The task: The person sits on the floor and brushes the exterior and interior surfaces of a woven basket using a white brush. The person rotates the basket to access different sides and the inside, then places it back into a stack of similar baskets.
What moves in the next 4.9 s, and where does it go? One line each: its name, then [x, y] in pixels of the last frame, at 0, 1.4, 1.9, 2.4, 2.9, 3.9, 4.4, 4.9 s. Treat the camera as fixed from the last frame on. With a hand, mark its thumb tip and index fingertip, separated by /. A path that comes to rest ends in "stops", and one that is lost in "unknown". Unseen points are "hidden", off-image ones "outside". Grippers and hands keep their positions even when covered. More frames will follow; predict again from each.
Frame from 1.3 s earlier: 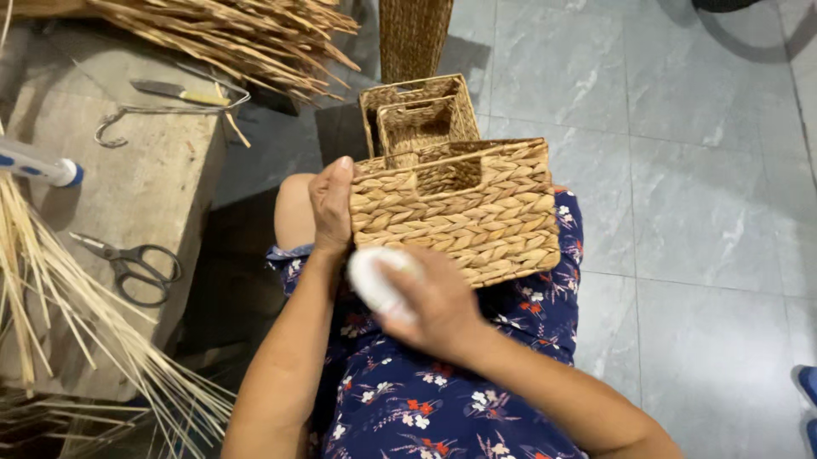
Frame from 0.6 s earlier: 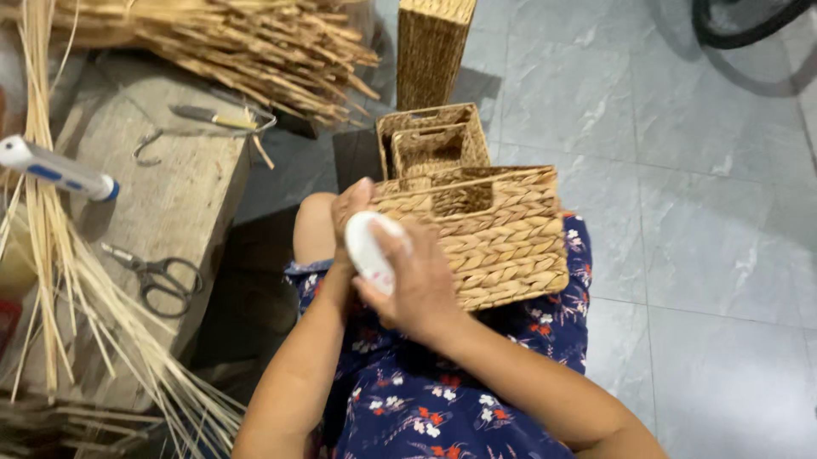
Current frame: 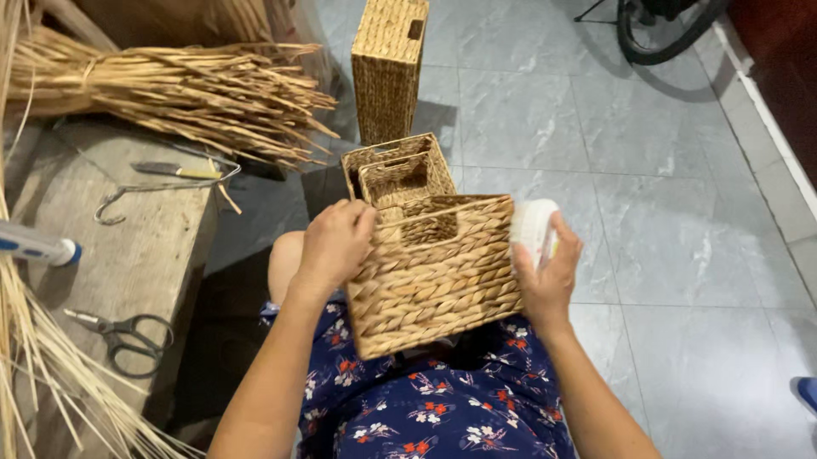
white scrub brush: [534, 232] [555, 272] [532, 272] [350, 278] [462, 234] [401, 257] [524, 229] [343, 313]
left hand: [371, 210]/[372, 214] [300, 219]/[317, 240] [330, 232]/[329, 252] [326, 232]/[327, 254] [320, 228]/[330, 248] [315, 226]/[328, 245] [328, 226]/[330, 246] [328, 227]/[330, 246]
right hand: [520, 247]/[558, 217] [556, 272]/[564, 249] [528, 270]/[546, 248] [352, 301]/[350, 261] [449, 243]/[476, 219] [390, 275]/[410, 238] [508, 240]/[533, 216] [344, 337]/[342, 291]

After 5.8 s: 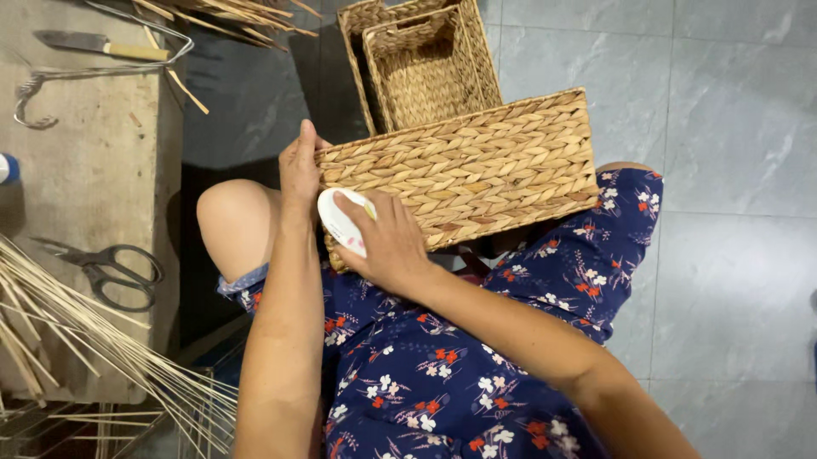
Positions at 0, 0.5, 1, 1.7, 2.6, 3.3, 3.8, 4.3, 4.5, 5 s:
large woven basket: [460, 175] [447, 180] [455, 172] [450, 178] [452, 180] [452, 176] [451, 183] [464, 160] [459, 146] [472, 178]
white scrub brush: [346, 221] [543, 119] [403, 156] [377, 224] [352, 245] [405, 164] [601, 157] [648, 145] [683, 113] [763, 31]
left hand: [307, 122]/[328, 149] [303, 121]/[328, 149] [304, 121]/[327, 148] [307, 119]/[327, 145] [292, 121]/[324, 140] [295, 121]/[325, 132] [299, 139]/[324, 141] [275, 144]/[298, 107] [260, 121]/[304, 97] [278, 59]/[329, 78]
right hand: [345, 247]/[346, 194] [517, 134]/[564, 97] [394, 181]/[412, 131] [379, 244]/[387, 196] [351, 275]/[345, 223] [398, 190]/[412, 144] [585, 166]/[630, 138] [642, 138]/[685, 113] [680, 111]/[720, 70] [783, 31]/outside

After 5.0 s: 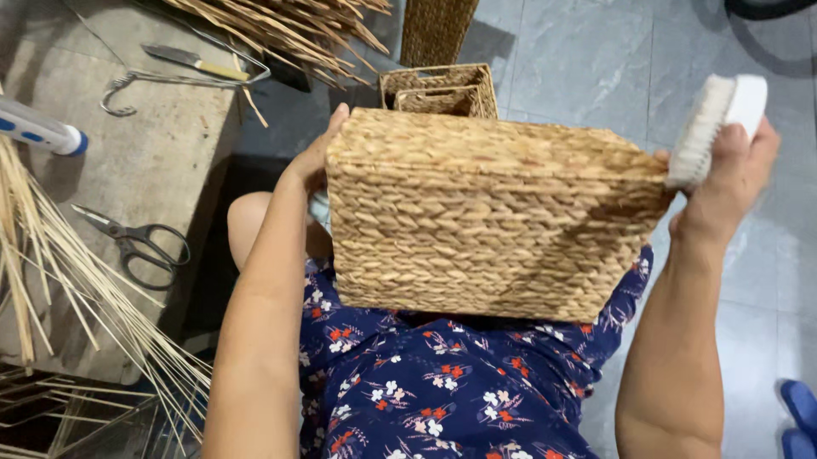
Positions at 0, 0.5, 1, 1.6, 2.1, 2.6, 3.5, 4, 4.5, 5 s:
large woven basket: [492, 217] [500, 202] [497, 198] [504, 201] [482, 204] [500, 202] [494, 201] [495, 204] [489, 204] [474, 205]
white scrub brush: [717, 129] [478, 153] [450, 183] [367, 178] [635, 167] [475, 220] [550, 259] [447, 256] [626, 195] [627, 153]
left hand: [346, 103]/[378, 126] [331, 105]/[366, 92] [363, 117]/[362, 106] [341, 118]/[378, 111] [358, 116]/[373, 111] [369, 138]/[374, 115] [369, 133]/[375, 110] [372, 135]/[377, 113] [369, 133]/[374, 114] [349, 113]/[372, 114]
right hand: [731, 128]/[737, 106] [458, 184]/[505, 136] [444, 207]/[464, 162] [364, 215]/[379, 156] [594, 179]/[668, 159] [465, 243]/[486, 201] [537, 280]/[572, 245] [446, 285]/[471, 239] [589, 204]/[657, 179] [590, 170]/[656, 142]

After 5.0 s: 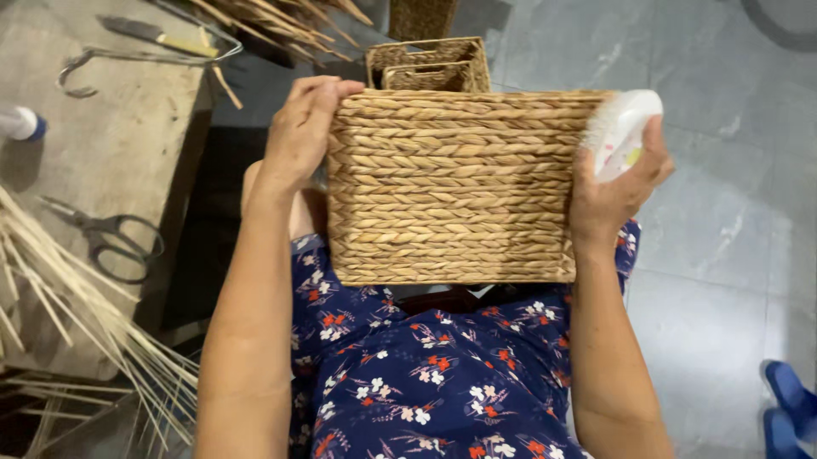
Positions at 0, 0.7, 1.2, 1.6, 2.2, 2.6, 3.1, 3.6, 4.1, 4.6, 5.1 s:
large woven basket: [462, 186] [489, 182] [494, 186] [490, 185] [491, 182] [487, 182] [487, 174] [485, 182] [475, 181] [492, 178] [490, 177]
white scrub brush: [622, 133] [479, 153] [381, 217] [476, 242] [418, 260] [631, 242] [510, 205] [499, 172] [638, 132] [350, 162] [513, 191]
left hand: [327, 84]/[353, 87] [327, 79]/[346, 77] [339, 93]/[354, 81] [337, 93]/[352, 83] [339, 94]/[354, 84] [340, 94]/[355, 83] [339, 91]/[354, 80] [340, 92]/[355, 79] [335, 90]/[348, 74] [316, 77]/[341, 71] [336, 92]/[349, 68]
right hand: [583, 151]/[652, 120] [464, 177]/[494, 135] [375, 246]/[392, 200] [463, 268]/[484, 227] [422, 292]/[427, 249] [599, 253]/[659, 232] [499, 228]/[531, 189] [481, 201]/[527, 157] [600, 148]/[674, 118] [352, 201]/[364, 143] [493, 209]/[533, 181]

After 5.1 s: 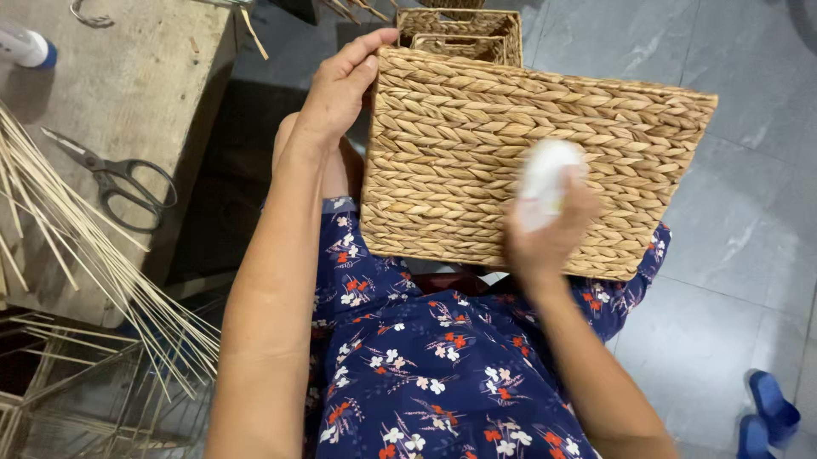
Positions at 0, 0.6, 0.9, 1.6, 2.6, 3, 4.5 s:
large woven basket: [527, 166] [534, 164] [534, 165] [532, 165] [528, 169] [537, 162] [555, 191]
white scrub brush: [548, 182] [541, 236] [516, 231] [448, 242] [475, 170] [789, 151] [779, 232]
left hand: [379, 57]/[396, 33] [380, 62]/[397, 39] [384, 60]/[400, 36] [382, 63]/[397, 40] [373, 68]/[390, 45] [370, 80]/[390, 53] [383, 172]/[391, 159]
right hand: [523, 199]/[573, 174] [521, 259]/[556, 221] [495, 250]/[534, 217] [444, 264]/[458, 227] [466, 203]/[497, 154] [757, 169]/outside [809, 260]/[787, 204]

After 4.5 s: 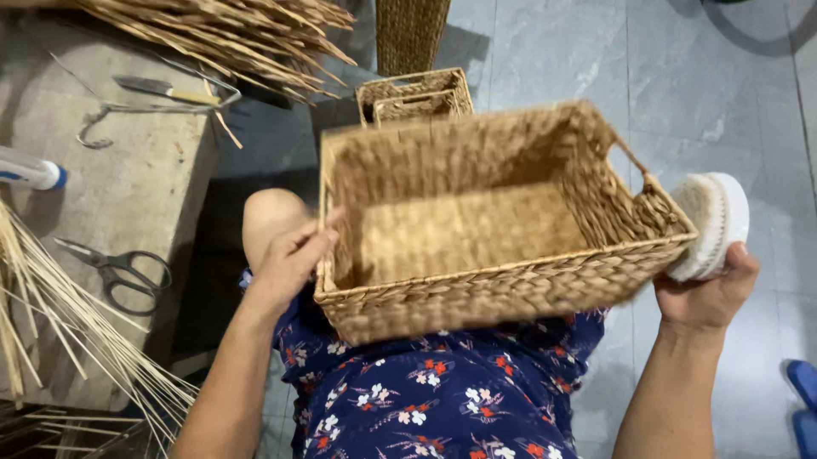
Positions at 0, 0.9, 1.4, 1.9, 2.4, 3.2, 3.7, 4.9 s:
large woven basket: [492, 223] [481, 197] [491, 183] [483, 187] [486, 189] [496, 189] [489, 190] [485, 188]
white scrub brush: [706, 226] [647, 238] [651, 226] [471, 234] [407, 235] [374, 237] [519, 239] [402, 240]
left hand: [335, 234]/[345, 219] [355, 222]/[340, 235] [336, 199]/[352, 228] [331, 202]/[347, 232] [337, 203]/[350, 232] [338, 211]/[352, 238] stops
right hand: [736, 248]/[708, 198] [670, 254]/[650, 216] [633, 249]/[678, 221] [463, 243]/[491, 257] [400, 246]/[429, 261] [369, 245]/[394, 252] [508, 240]/[532, 251] [404, 267]/[430, 276]

